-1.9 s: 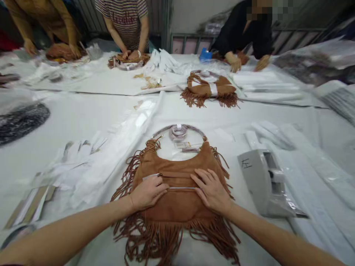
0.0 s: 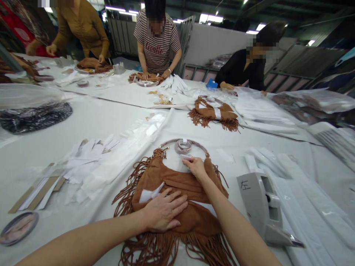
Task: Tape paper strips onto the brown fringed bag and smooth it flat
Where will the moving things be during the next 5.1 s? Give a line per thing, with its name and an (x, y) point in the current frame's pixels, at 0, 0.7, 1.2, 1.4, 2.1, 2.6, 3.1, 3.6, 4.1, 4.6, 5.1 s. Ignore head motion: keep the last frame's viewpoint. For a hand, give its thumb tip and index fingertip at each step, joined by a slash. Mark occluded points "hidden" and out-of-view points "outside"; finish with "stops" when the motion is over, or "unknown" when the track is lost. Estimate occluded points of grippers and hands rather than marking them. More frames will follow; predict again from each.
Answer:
brown fringed suede bag: (176, 197) (179, 206) (180, 212) (182, 211) (181, 194) (181, 213) (181, 220) (178, 221) (177, 220) (177, 219) (177, 215)
translucent white paper strip: (185, 160) (180, 186) (182, 192) (182, 191) (182, 195) (181, 199) (181, 205) (180, 207) (178, 213) stops
left hand: (181, 225)/(188, 203) (180, 225)/(183, 207) (173, 216)/(178, 203) (176, 222)/(185, 207) (175, 223)/(184, 210) (174, 229)/(182, 213) (168, 240)/(183, 216) (165, 238)/(182, 215) (164, 237)/(181, 215) (166, 239)/(182, 216) (170, 239)/(177, 226)
right hand: (183, 160)/(183, 161) (183, 204)/(174, 197) (185, 214)/(174, 206) (182, 223)/(173, 217) (173, 161)/(175, 153) (191, 191)/(189, 179) (205, 244)/(189, 228) outside outside outside (187, 212)/(182, 213)

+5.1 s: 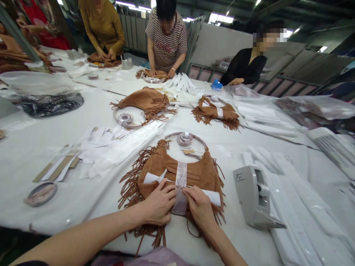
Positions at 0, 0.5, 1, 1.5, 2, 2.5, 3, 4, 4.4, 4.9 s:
translucent white paper strip: (181, 186) (182, 183) (182, 180) (181, 180) (182, 177) (181, 183) stops
piece of clear tape: hidden hidden hidden hidden hidden hidden hidden (285, 226) (282, 241) (281, 243)
left hand: (171, 213)/(177, 203) (176, 195)/(182, 187) (182, 203)/(186, 194) (183, 213)/(185, 199) (186, 224)/(186, 200) (188, 235)/(188, 199) (182, 227)/(188, 203) stops
right hand: (187, 191)/(182, 192) (183, 185)/(185, 189) (183, 185)/(186, 188) (183, 184)/(185, 188) (187, 202)/(181, 189) (171, 175)/(172, 163) (183, 179)/(183, 168) (290, 224)/(284, 224) (288, 250)/(280, 250) (286, 253)/(279, 256)

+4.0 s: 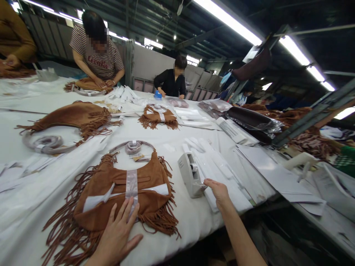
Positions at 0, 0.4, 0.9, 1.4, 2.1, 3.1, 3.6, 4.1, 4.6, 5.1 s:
piece of clear tape: (203, 183) (204, 193) (204, 195) (141, 198) (129, 189) hidden hidden hidden hidden hidden
right hand: (204, 180)/(203, 182) (206, 197)/(205, 200) (206, 199)/(205, 204) (143, 201)/(145, 205) (128, 185)/(130, 185) (127, 184)/(126, 177) unknown

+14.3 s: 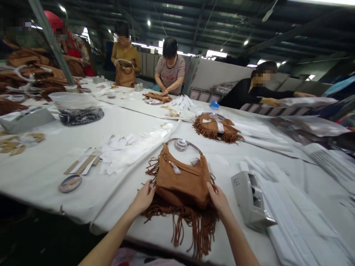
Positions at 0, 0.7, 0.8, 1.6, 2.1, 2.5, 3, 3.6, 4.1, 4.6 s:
left hand: (154, 185)/(152, 181) (155, 181)/(157, 187) (154, 181)/(156, 187) (132, 177)/(131, 182) (161, 185)/(156, 168) (164, 179)/(162, 178) (165, 173)/(163, 175) (159, 184)/(160, 178) (169, 221)/(168, 216) (158, 211)/(166, 211)
right hand: (207, 182)/(209, 184) (207, 172)/(209, 173) (209, 172)/(211, 173) (208, 176)/(212, 178) (209, 175)/(209, 181) (217, 193)/(214, 192) (183, 222)/(175, 210) (182, 225)/(179, 214) (187, 227)/(184, 225) (194, 228)/(186, 222)

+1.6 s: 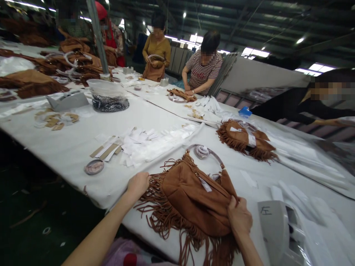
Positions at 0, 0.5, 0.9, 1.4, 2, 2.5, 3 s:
brown fringed suede bag: (197, 198) (197, 199) (199, 196) (199, 193) (198, 194) (194, 190) (193, 192)
left hand: (149, 175)/(147, 180) (182, 196)/(177, 175) (182, 188)/(180, 186) (184, 181)/(182, 182) (178, 192)/(179, 185) (181, 234)/(181, 228) (170, 219)/(179, 221)
right hand: (233, 196)/(236, 199) (235, 197)/(232, 202) (246, 223)/(240, 219) (197, 241)/(189, 225) (197, 245)/(194, 231) (201, 248)/(198, 245) (208, 252)/(200, 243)

